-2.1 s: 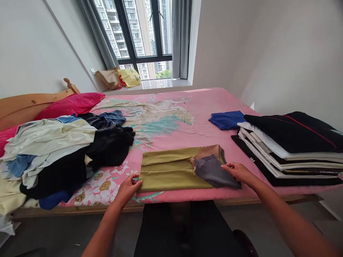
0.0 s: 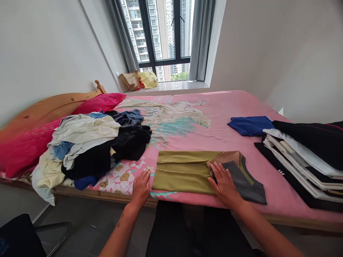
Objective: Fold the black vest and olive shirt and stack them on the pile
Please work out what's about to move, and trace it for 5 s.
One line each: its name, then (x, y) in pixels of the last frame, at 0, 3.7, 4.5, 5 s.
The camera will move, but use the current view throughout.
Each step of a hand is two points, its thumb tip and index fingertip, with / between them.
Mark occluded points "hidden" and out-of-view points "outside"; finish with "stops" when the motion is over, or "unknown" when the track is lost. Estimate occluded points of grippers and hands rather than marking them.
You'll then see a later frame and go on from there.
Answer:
olive shirt: (201, 173) (226, 171) (223, 171) (220, 173)
left hand: (149, 181)/(152, 171) (213, 155)/(213, 150) (217, 163)/(215, 153) (216, 167)/(208, 151)

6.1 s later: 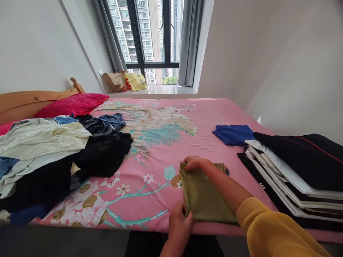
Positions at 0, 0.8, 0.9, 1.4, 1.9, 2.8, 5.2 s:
olive shirt: (206, 194) (180, 148) (179, 164) (181, 191) (179, 187) (179, 187) (275, 176)
left hand: (188, 212)/(187, 213) (161, 165)/(165, 161) (159, 180)/(165, 176) (149, 219)/(161, 215) (173, 208)/(173, 191) (172, 188)/(170, 175) (224, 159)/(222, 152)
right hand: (189, 170)/(186, 168) (206, 152)/(202, 150) (205, 170)/(199, 168) (216, 212)/(206, 208) (188, 203)/(186, 187) (184, 184)/(183, 172) (331, 166)/(306, 155)

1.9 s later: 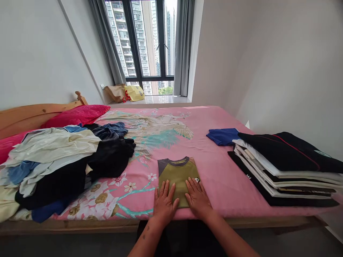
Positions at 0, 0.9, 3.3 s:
olive shirt: (180, 181) (180, 181) (241, 155)
left hand: (175, 198)/(174, 184) (173, 182)/(171, 172) (210, 149)/(210, 145)
right hand: (188, 193)/(185, 181) (183, 178)/(182, 169) (273, 146)/(260, 141)

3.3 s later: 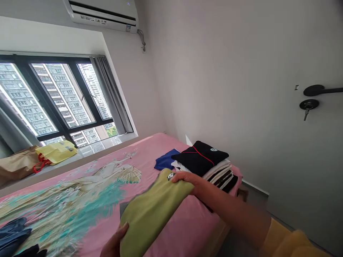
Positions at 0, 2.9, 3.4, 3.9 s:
left hand: (128, 218)/(135, 206) outside outside unknown

